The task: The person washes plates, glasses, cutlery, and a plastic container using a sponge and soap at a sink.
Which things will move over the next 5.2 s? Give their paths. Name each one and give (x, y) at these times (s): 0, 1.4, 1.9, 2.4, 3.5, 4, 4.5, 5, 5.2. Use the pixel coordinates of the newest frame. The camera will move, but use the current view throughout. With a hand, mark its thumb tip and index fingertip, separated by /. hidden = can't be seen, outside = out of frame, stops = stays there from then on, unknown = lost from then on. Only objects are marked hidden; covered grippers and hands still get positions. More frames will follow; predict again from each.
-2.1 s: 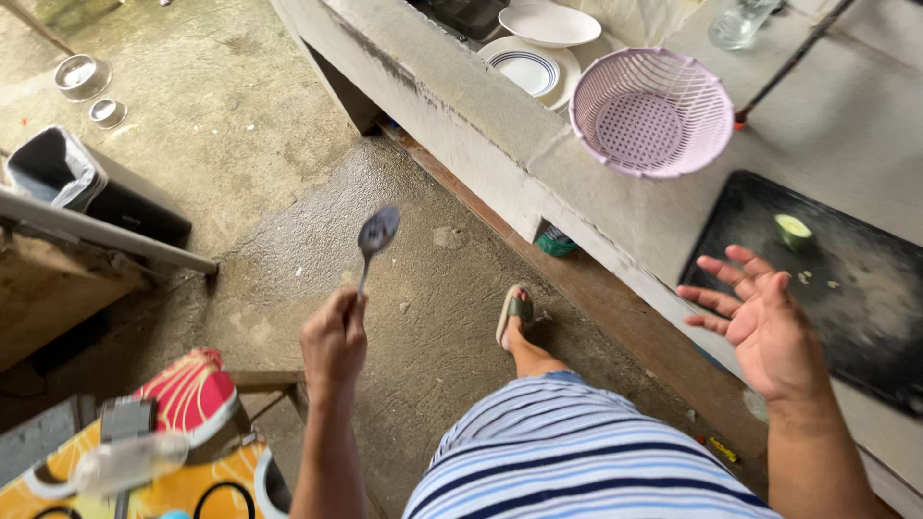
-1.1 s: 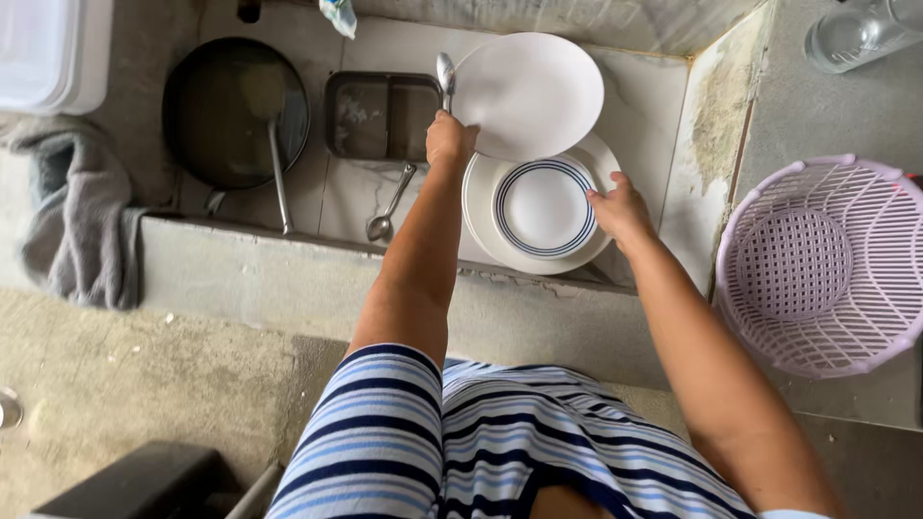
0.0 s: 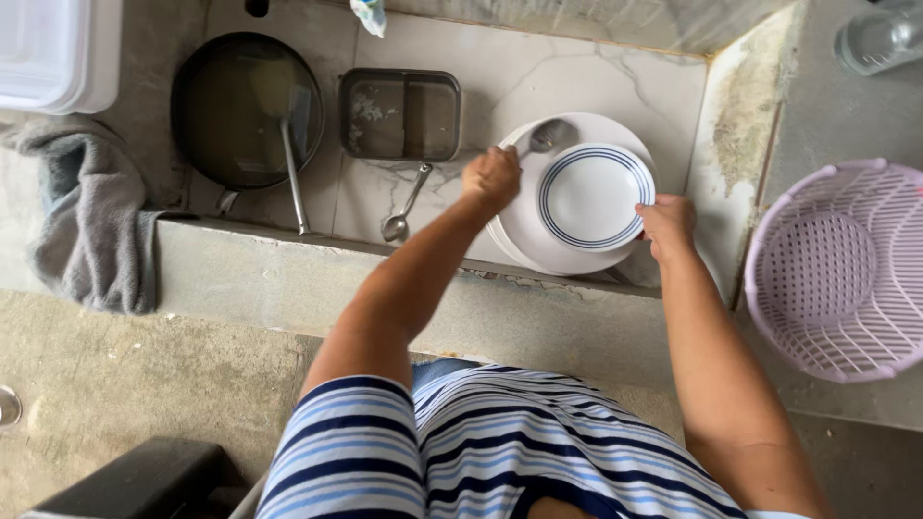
purple plastic colander: (844, 271) (838, 233) (611, 177) (601, 192) stops
blue-striped small plate: (596, 198) (590, 172) hidden hidden hidden hidden hidden hidden hidden
large white plate: (565, 192) (517, 237) stops
metal spoon: (542, 140) (563, 124) hidden hidden hidden hidden hidden hidden hidden
metal spoon: (404, 208) (527, 185) hidden hidden hidden hidden hidden hidden hidden
left hand: (518, 166)/(507, 158) (517, 208)/(522, 203) (438, 69)/(436, 0) outside (385, 55)/(387, 67) (412, 74)/(416, 79) (384, 118)/(389, 122) (389, 29)/(394, 23) (392, 34)/(398, 30)
right hand: (639, 205)/(641, 200) (750, 291)/(747, 278) (606, 263)/(591, 247) (432, 54)/(419, 53) (373, 64)/(374, 76) (451, 138)/(443, 151) (858, 316)/(873, 312) (897, 345)/(908, 353) (898, 335)/(922, 337)

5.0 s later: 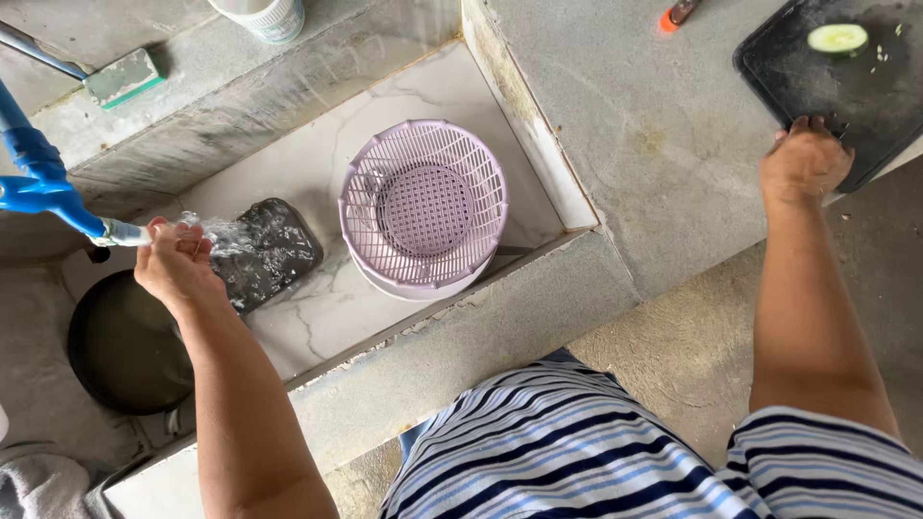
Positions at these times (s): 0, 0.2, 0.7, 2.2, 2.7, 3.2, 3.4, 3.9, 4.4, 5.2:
clear drinking glass: outside outside outside (439, 94) (436, 102) stops
yellow sponge with blue scouring pad: hidden hidden hidden hidden hidden hidden (246, 249) (233, 323) (227, 297) (269, 333)
white dish soap tub: (263, 14) (263, 14) (263, 14) (263, 14) (263, 14) (263, 14) (263, 14) (263, 14) (263, 14) (260, 85)
blue faucet handle: (32, 189) (32, 189) (32, 189) (32, 189) (32, 189) (32, 189) (32, 189) (32, 189) (94, 254) (140, 227)
left hand: (163, 231)/(166, 222) (173, 229)/(176, 222) (189, 231)/(204, 230) (261, 281)/(267, 277) unknown
right hand: (782, 133)/(798, 131) (769, 130)/(790, 117) outside (467, 108)/(470, 108) (453, 150)/(455, 139) (403, 326)/(399, 313) (369, 331)/(362, 316) (172, 267)/(159, 257) (102, 286)/(74, 258) (254, 126)/(248, 38)

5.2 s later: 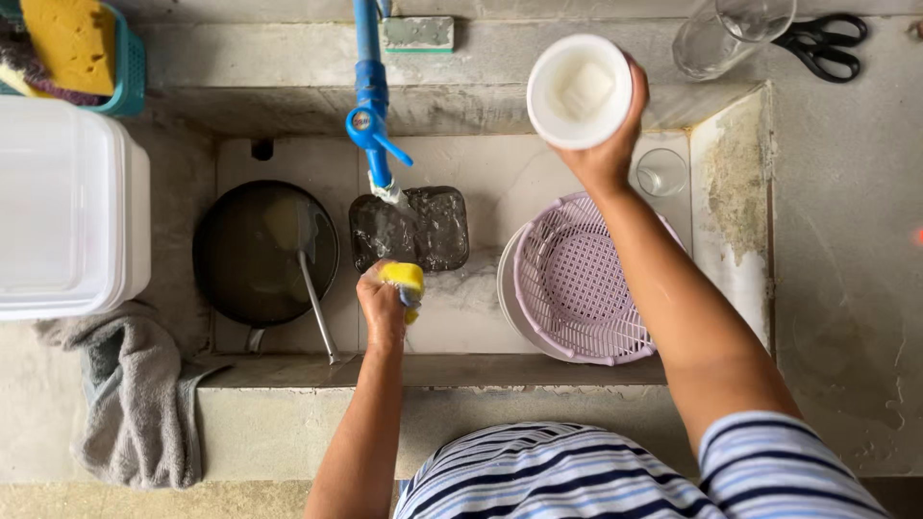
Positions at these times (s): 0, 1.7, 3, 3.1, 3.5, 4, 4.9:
purple plastic colander: (594, 278) (594, 278) (600, 250) (542, 217) (350, 238) (558, 244) (613, 216)
yellow sponge with blue scouring pad: (404, 288) (469, 267) (352, 351) (339, 352) (256, 374) (500, 256) (578, 183)
left hand: (397, 273)/(401, 267) (445, 266)/(465, 237) (322, 367)/(338, 314) (311, 365)/(327, 310) (228, 393)/(243, 335) (488, 294)/(488, 251) (569, 208)/(576, 188)
right hand: (541, 119)/(631, 61) (575, 58)/(673, 43) (668, 269)/(675, 259) (613, 233)/(624, 213) (385, 200)/(387, 188) (638, 258)/(623, 233) (719, 276)/(708, 241)

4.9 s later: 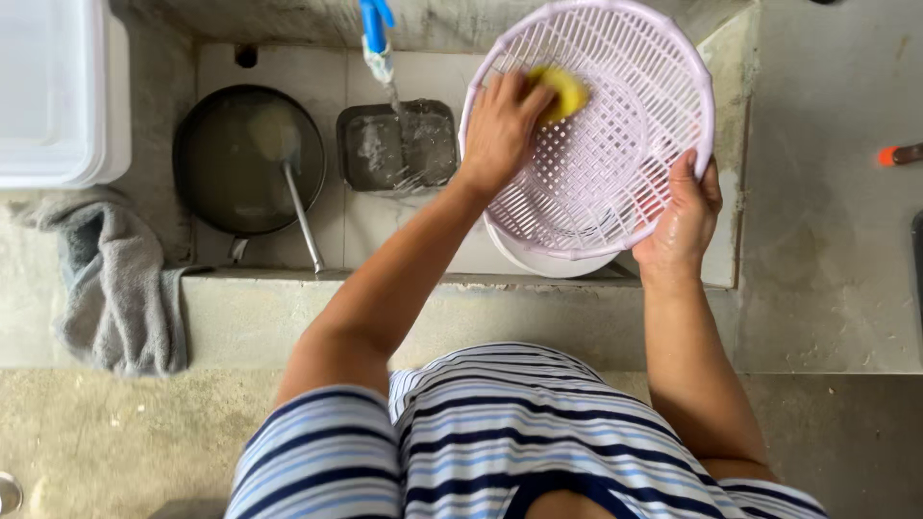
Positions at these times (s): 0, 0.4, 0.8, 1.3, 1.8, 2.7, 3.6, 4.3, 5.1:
purple plastic colander: (587, 127) (571, 160) (529, 152) (574, 193) (577, 187) (573, 129) (584, 123) (633, 137) (785, 119)
yellow sponge with blue scouring pad: (555, 94) (600, 55) (603, 163) (530, 90) (545, 113) (574, 157) (491, 63) (595, 182) (386, 232)
left hand: (547, 120)/(553, 100) (575, 99)/(602, 75) (603, 197)/(597, 152) (545, 139)/(533, 69) (629, 115)/(631, 97) (627, 170)/(645, 108) (491, 51)/(491, 25) (600, 203)/(591, 151) (349, 212)/(375, 198)
right hand: (682, 158)/(672, 134) (678, 183)/(669, 155) (637, 166)/(599, 142) (642, 179)/(647, 187) (563, 140)/(559, 119) (675, 132)/(637, 118) (670, 166)/(673, 148) (693, 189)/(671, 193) (676, 220)/(727, 183)

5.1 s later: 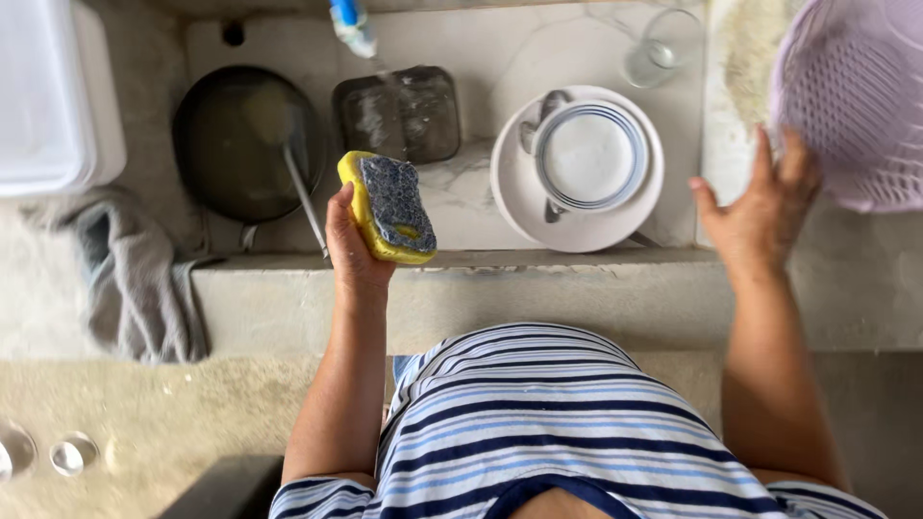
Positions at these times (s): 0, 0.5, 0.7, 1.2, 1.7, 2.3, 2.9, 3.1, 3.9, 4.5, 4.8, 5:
blue-striped small plate: (591, 154) (591, 154) (591, 154) hidden hidden (577, 121) (583, 134) (577, 141) (474, 79) (439, 121) (447, 109) (438, 139)
yellow sponge with blue scouring pad: (388, 208) (368, 227) (393, 192) (463, 174) (519, 180) (374, 192) (516, 148) (519, 153) (448, 104) (421, 131) (426, 93) (376, 93)
left hand: (348, 188)/(375, 172) (334, 214)/(344, 197) (361, 179)/(372, 167) (409, 136)/(418, 134) (472, 118)/(474, 118) (350, 175)/(358, 162) (518, 119)/(521, 117) (524, 117)/(526, 115) (476, 95)/(468, 50) (462, 144)/(448, 76) (434, 136)/(427, 99) (405, 118)/(397, 99)
right hand: (699, 186)/(759, 143) (705, 156)/(745, 122) (646, 168)/(685, 135) (488, 201)/(503, 172) (483, 214)/(495, 197) (614, 120)/(621, 114) (628, 127)/(638, 110) (607, 131)/(614, 112) (517, 44)/(510, 35) (467, 62)/(459, 71) (445, 93)/(458, 75) (467, 119)/(468, 102)

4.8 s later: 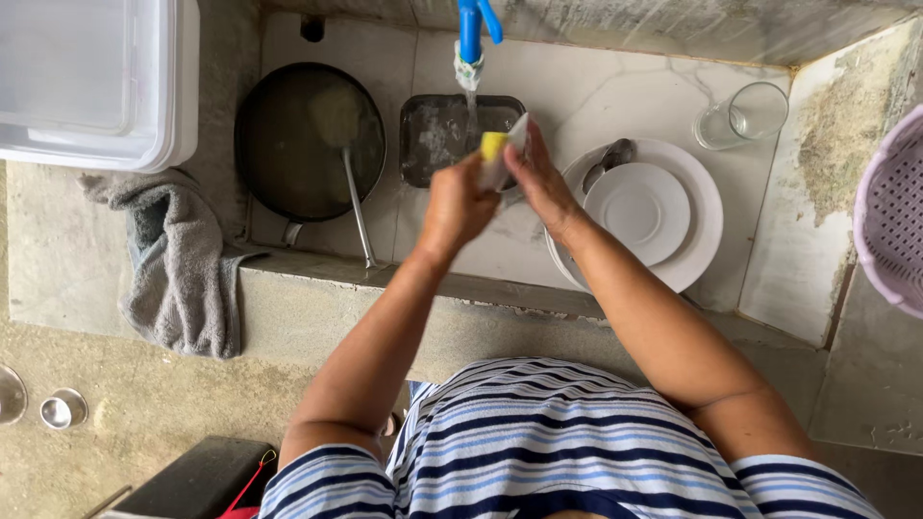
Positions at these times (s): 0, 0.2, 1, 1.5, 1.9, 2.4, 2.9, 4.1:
blue-striped small plate: (505, 154) (490, 185) (558, 159) (649, 146) (703, 163) outside outside outside
small white saucer: (636, 213) (636, 213) (636, 213) (636, 213) (636, 213) (636, 213) (626, 224) (708, 181)
yellow sponge with blue scouring pad: (492, 147) (439, 142) (569, 203) (586, 181) (620, 214) (508, 181) (478, 213) (630, 213)
left hand: (493, 194)/(492, 154) (467, 174)/(460, 149) (585, 201)/(589, 152) (603, 144)/(608, 134) (651, 159)/(648, 164) (488, 146)/(503, 145) (456, 175)/(476, 177) (646, 224)/(674, 203)
right hand: (513, 151)/(525, 126) (532, 181)/(532, 157) (616, 194)/(610, 175) (640, 229)/(641, 202) (722, 226)/(731, 207) (915, 277)/outside (648, 224)/(673, 224) (743, 206)/(725, 192)

